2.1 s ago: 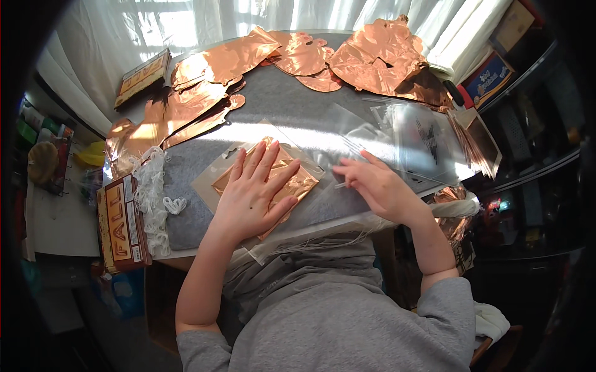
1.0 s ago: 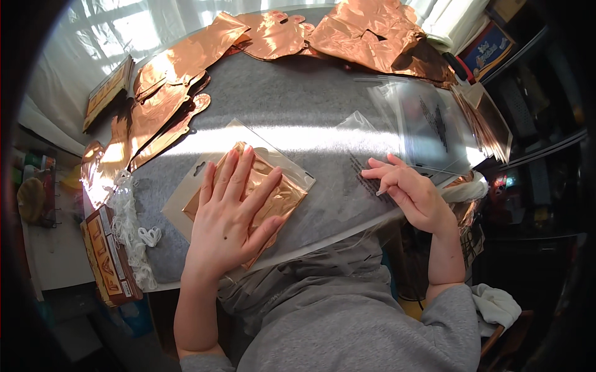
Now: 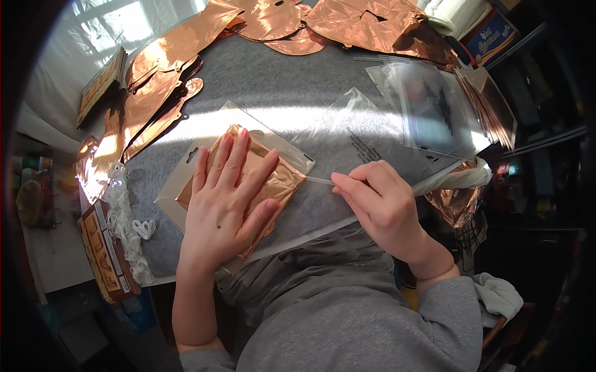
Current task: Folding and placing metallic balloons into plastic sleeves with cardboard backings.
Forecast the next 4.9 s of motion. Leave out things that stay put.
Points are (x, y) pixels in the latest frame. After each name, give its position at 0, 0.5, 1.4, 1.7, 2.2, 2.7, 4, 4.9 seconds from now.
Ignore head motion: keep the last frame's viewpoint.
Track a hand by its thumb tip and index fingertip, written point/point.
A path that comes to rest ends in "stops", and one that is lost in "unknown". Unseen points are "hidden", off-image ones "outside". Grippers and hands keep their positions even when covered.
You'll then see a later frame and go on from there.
clear sleeve packed with folded copper balloons and cardboard backing: (240, 180) (240, 182) (239, 183) (239, 183) (240, 182) (240, 182) (234, 191) (227, 198)
thin clear plastic straw: (322, 181) (307, 162) hidden hidden hidden hidden hidden hidden
left hand: (277, 201)/(272, 154) (282, 211)/(272, 154) (288, 225)/(272, 156) unknown
right hand: (343, 192)/(337, 179) (328, 176)/(324, 163) (335, 155)/(330, 132) (342, 165)/(343, 157) (431, 232)/(429, 228) (340, 192)/(343, 187) (355, 280)/(348, 273) (307, 240)/(280, 205)

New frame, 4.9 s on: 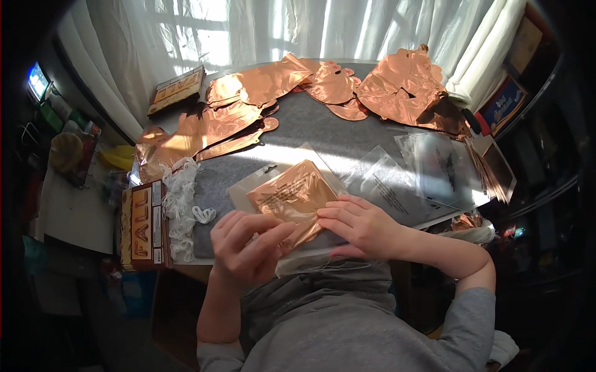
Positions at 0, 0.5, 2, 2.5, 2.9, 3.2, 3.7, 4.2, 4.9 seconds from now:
clear sleeve packed with folded copper balloons and cardboard backing: (289, 205) (292, 222) (276, 221) (275, 223) (333, 127) (495, 149) (492, 167) (491, 163) (491, 163)
empty clear plastic sleeve with warning text: (382, 186) (382, 186) (382, 186) (382, 186) (382, 186) (371, 171) (340, 167) (339, 176) (419, 165)
copper foil letter A balloon: (403, 90) (403, 90) (403, 90) (403, 90) (403, 90) (403, 90) (403, 90) (403, 89) (389, 96)
left hand: (268, 232)/(283, 218) (275, 273)/(274, 266) (249, 265)/(248, 247) (240, 260)/(236, 246) (319, 267)/(323, 247) (355, 240)/(358, 211) (318, 233)/(317, 210) (323, 242)/(321, 220) (424, 226)/(429, 200)
right hand: (333, 254)/(321, 222) (336, 256)/(332, 245) (334, 232)/(330, 220) (315, 255)/(301, 236) (405, 142)/(396, 127) (505, 160)/(504, 145) (485, 161)/(490, 154) (375, 124)/(382, 121) (404, 83)/(404, 79)

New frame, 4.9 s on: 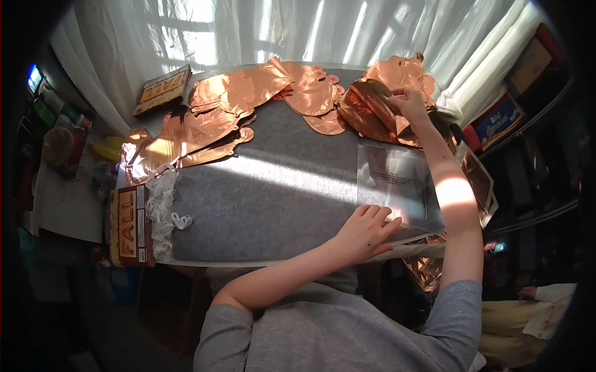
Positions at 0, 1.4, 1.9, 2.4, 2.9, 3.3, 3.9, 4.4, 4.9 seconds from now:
empty clear plastic sleeve with warning text: (393, 186) (402, 174) stops
copper foil letter A balloon: (377, 107) (299, 205) (287, 200) (290, 199) (295, 199) (292, 198) (293, 199) (295, 200) (290, 194)
copper foil letter L balloon: (250, 86) (253, 83) (263, 71) (271, 77) (278, 80) (266, 67) (260, 79) (262, 79) (265, 78)
left hand: (390, 246)/(398, 222) (282, 189)/(279, 174) (294, 161)/(282, 140) (298, 169)/(291, 138) (304, 173)/(301, 144) (305, 169)/(302, 143) (303, 172)/(299, 144) (302, 172)/(297, 144) (288, 149)/(289, 128)
right hand: (393, 97)/(394, 92) (283, 102)/(270, 87) (288, 74)/(291, 74) (316, 78)/(322, 80) (338, 80)/(349, 78) (294, 36)/(295, 33) (317, 116)/(323, 106) (319, 105)/(321, 103) (316, 99)/(320, 98)

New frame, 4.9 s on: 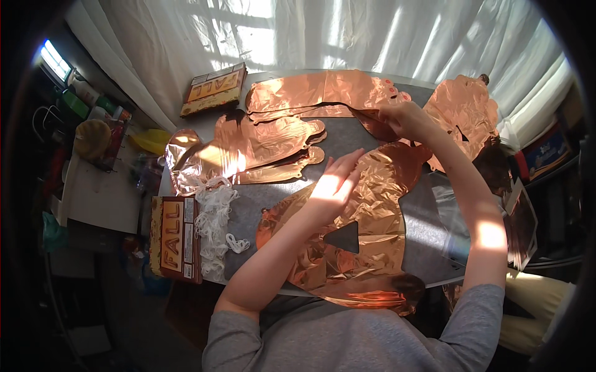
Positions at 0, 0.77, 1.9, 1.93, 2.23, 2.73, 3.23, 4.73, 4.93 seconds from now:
copper foil letter A balloon: (361, 232) (377, 205) (373, 158) stops
copper foil letter L balloon: (335, 91) (331, 90) (371, 203) (372, 219) (361, 256) (416, 179) (374, 231) (322, 240) (322, 240)
copper foil letter F balloon: (244, 147) (244, 147) (244, 147) (244, 147) (244, 147) (244, 147) (244, 147) (222, 153) (225, 150)
left hand: (357, 175)/(358, 150) (372, 147)/(361, 123) (320, 111)/(336, 101) (317, 107)/(335, 97) (288, 92)/(326, 74) (334, 204)/(380, 199) (309, 216)/(304, 202) (262, 212)/(251, 194) (250, 198)/(238, 182)
right hand: (385, 118)/(390, 117) (378, 117)/(380, 114) (422, 245)/(427, 239) (415, 254)/(419, 247) (401, 264)/(403, 255) (547, 161)/(555, 164) (441, 272)/(446, 266) (251, 169)/(251, 164) (254, 170)/(253, 166)

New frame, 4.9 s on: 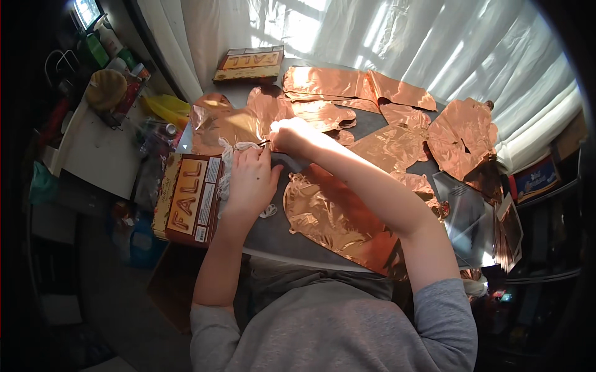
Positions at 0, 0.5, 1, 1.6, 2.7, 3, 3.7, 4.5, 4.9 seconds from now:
copper foil letter F balloon: (256, 119) (252, 118) (256, 107) (401, 116) (418, 208) (408, 299) (449, 218) (389, 224) (385, 222)
left hand: (278, 168)/(267, 151) (282, 148)/(263, 132) (271, 139)/(256, 136) (262, 129)/(253, 112) (366, 199)/(375, 216) (375, 239)/(393, 233) (368, 273)/(364, 232) (290, 184)/(294, 181) (317, 202)/(322, 180)
right hand: (280, 145)/(279, 140) (272, 124)/(279, 121) (275, 80)/(278, 78) (441, 68)/(441, 57) (423, 265)/(425, 262) (423, 285)/(444, 250) (484, 190)/(477, 191) (427, 201)/(434, 195) (419, 181)/(416, 172)

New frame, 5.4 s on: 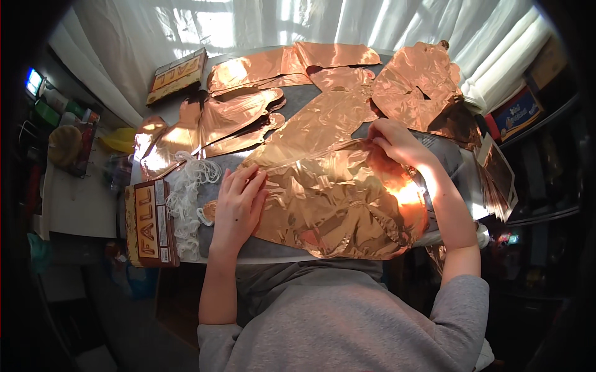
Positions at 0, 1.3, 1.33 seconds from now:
left hand: (265, 192)/(264, 173) (245, 295)/(241, 291) (245, 295)/(241, 291)
right hand: (375, 141)/(373, 137) (418, 201)/(412, 193) (418, 201)/(412, 193)

